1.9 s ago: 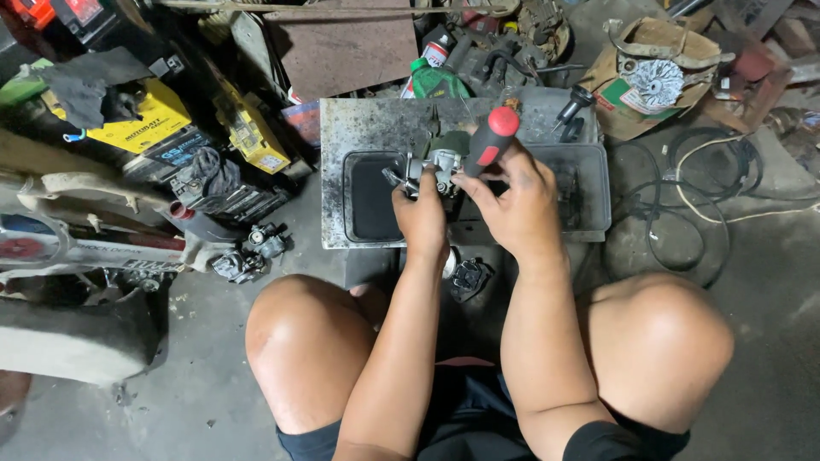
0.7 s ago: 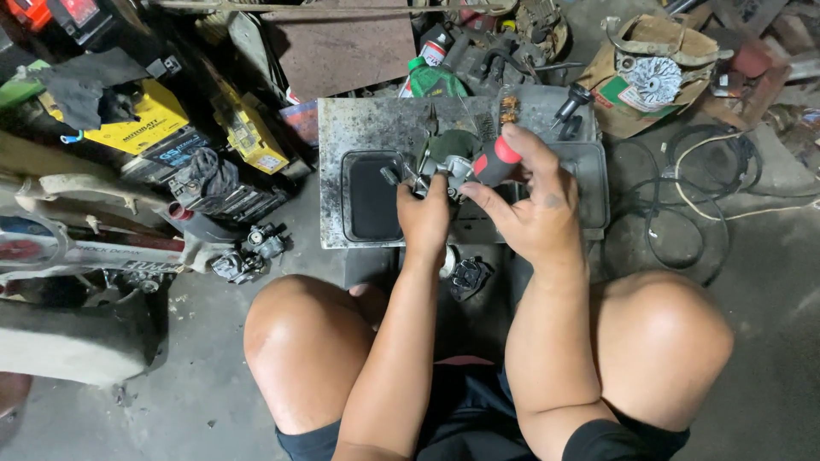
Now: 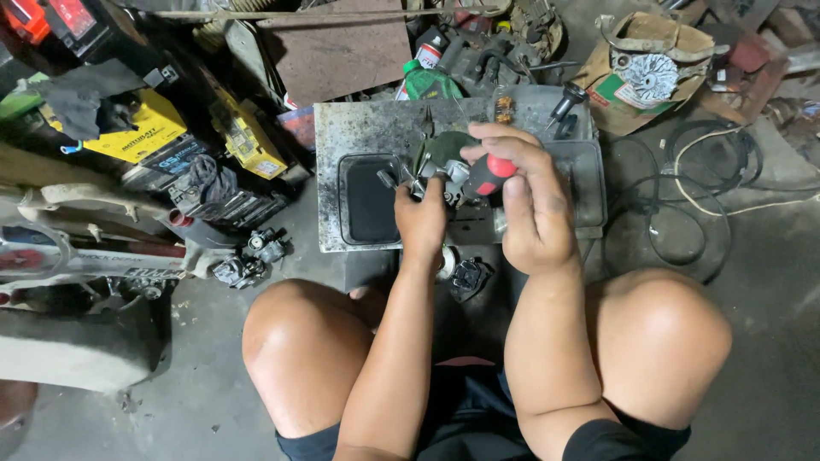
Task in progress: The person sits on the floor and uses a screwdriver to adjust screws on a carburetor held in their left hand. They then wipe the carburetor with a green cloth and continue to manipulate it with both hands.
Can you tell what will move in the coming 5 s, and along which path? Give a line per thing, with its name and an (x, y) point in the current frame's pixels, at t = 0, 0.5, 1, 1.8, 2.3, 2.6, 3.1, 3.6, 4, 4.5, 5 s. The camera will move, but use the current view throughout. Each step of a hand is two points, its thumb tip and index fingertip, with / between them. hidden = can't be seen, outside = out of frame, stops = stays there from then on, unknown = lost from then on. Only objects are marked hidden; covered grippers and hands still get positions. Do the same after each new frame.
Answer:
red and black screwdriver: (484, 178) (499, 187) (502, 191) (497, 198) (503, 196) (493, 191) (490, 196) (493, 199) (495, 194) stops
right hand: (519, 182)/(490, 149) (524, 206)/(502, 167) (529, 214)/(510, 164) (470, 216)/(504, 181) (483, 202)/(513, 181) (503, 193)/(493, 176) (510, 197)/(490, 183) (498, 207)/(490, 185) (529, 196)/(495, 174) (520, 193)/(501, 171) (516, 191)/(496, 175)

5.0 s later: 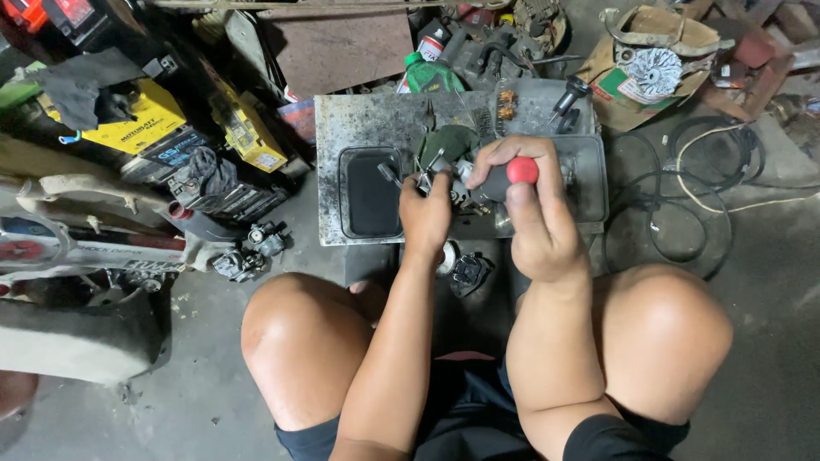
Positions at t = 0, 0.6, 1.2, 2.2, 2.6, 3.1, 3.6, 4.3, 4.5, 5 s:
right hand: (519, 183)/(498, 167) (495, 200)/(488, 174) (489, 208)/(499, 173) (478, 197)/(486, 167) (539, 192)/(497, 158) (521, 204)/(496, 169) (538, 192)/(505, 162) (473, 207)/(490, 173) (486, 195)/(513, 172) (489, 203)/(514, 169)

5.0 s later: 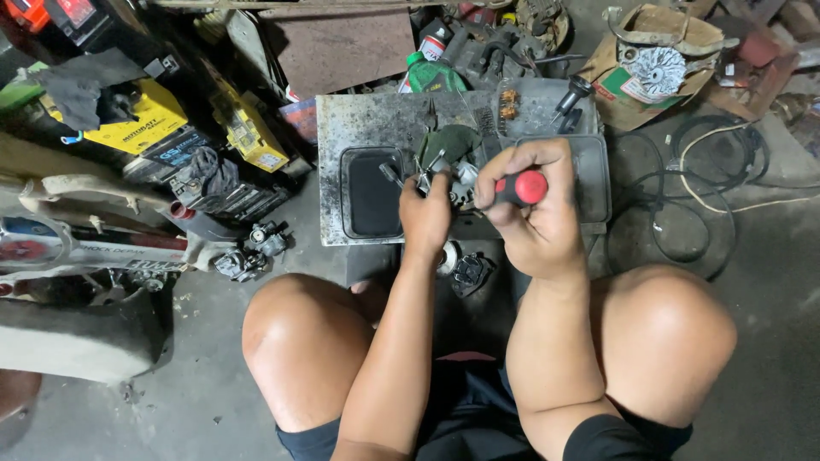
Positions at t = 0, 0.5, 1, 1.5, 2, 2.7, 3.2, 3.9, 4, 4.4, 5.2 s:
red and black screwdriver: (504, 192) (503, 191) (504, 192) (498, 197) (503, 193) (502, 188) (499, 180) (512, 166) (515, 165) (512, 164) (480, 184)
right hand: (490, 205)/(515, 170) (484, 200)/(512, 174) (488, 201)/(507, 176) (499, 224)/(505, 175) (498, 207)/(510, 168) (532, 187)/(497, 167) (474, 189)/(500, 155) (480, 173)/(527, 139) (483, 170)/(530, 137) (470, 171)/(535, 135) (511, 184)/(472, 156)

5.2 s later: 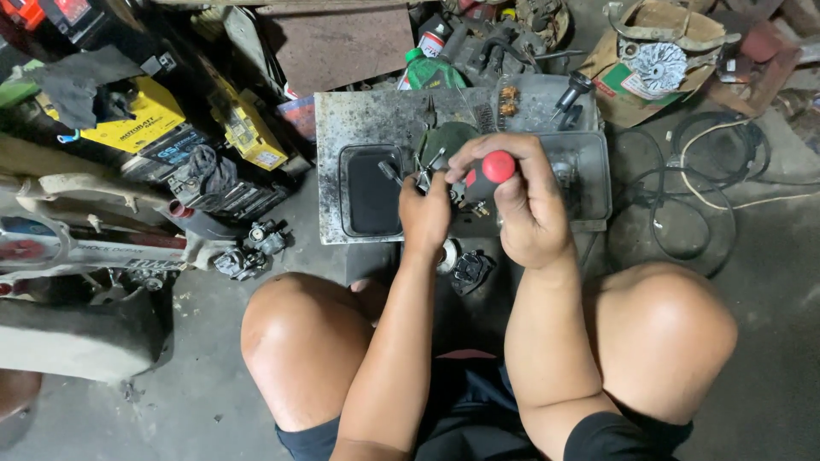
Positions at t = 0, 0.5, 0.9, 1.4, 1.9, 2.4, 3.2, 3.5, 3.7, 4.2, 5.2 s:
red and black screwdriver: (480, 182) (494, 182) (505, 185) (497, 191) (502, 189) (498, 193) (488, 188) (499, 191) (492, 189) (496, 193) (496, 194)
right hand: (512, 182)/(472, 154) (524, 185)/(494, 157) (495, 199)/(506, 166) (487, 206)/(496, 179) (491, 201)/(501, 173) (469, 204)/(490, 182) (485, 195)/(478, 168) (477, 196)/(503, 175) (533, 188)/(484, 170) (521, 211)/(495, 177) (477, 208)/(496, 178)

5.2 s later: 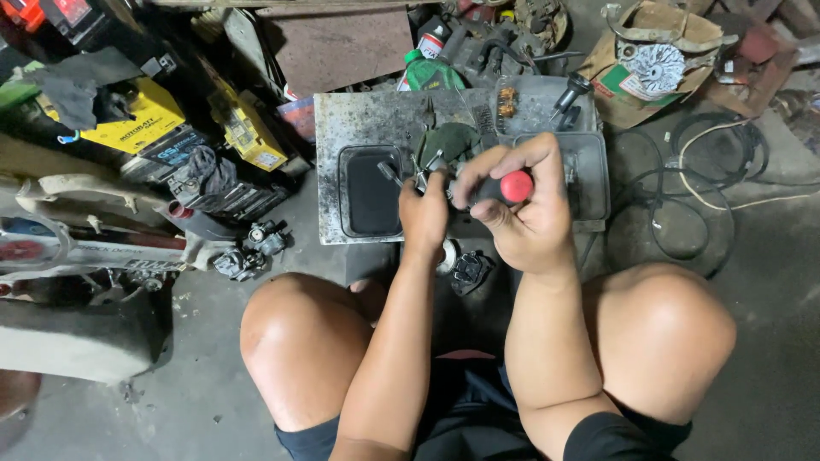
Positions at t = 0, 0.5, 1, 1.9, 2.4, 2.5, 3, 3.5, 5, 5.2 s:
right hand: (473, 207)/(492, 177) (526, 196)/(500, 176) (492, 212)/(467, 188) (466, 229)/(473, 184) (487, 210)/(475, 182) (481, 212)/(493, 175) (500, 192)/(493, 172) (501, 193)/(468, 177) (534, 189)/(492, 131) (529, 197)/(492, 132)

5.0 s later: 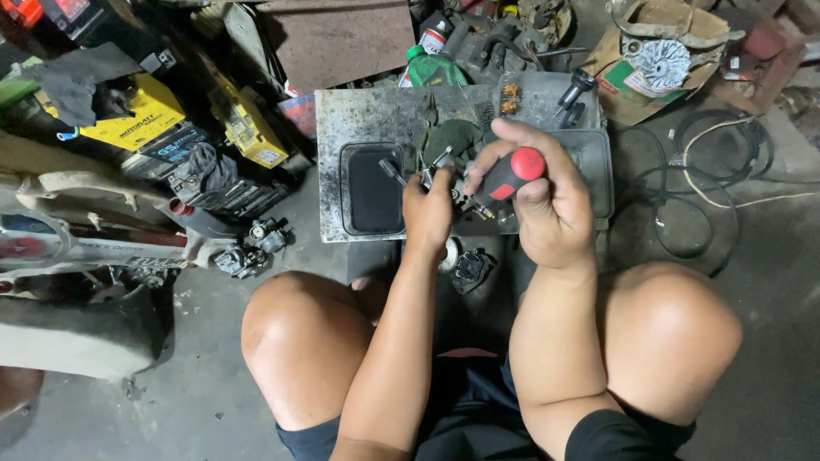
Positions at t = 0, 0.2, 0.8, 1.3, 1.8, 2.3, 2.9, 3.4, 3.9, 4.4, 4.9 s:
red and black screwdriver: (500, 183) (500, 184) (490, 194) (490, 189) (494, 186) (514, 173) (505, 188) (504, 189) (506, 186) (506, 186) (500, 192)
right hand: (541, 188)/(498, 128) (536, 196)/(498, 129) (500, 218)/(488, 170) (496, 205)/(484, 164) (488, 209)/(492, 161) (509, 184)/(522, 139) (486, 199)/(516, 162) (505, 207)/(507, 169) (517, 199)/(504, 170) (548, 191)/(502, 167) (538, 196)/(492, 167)

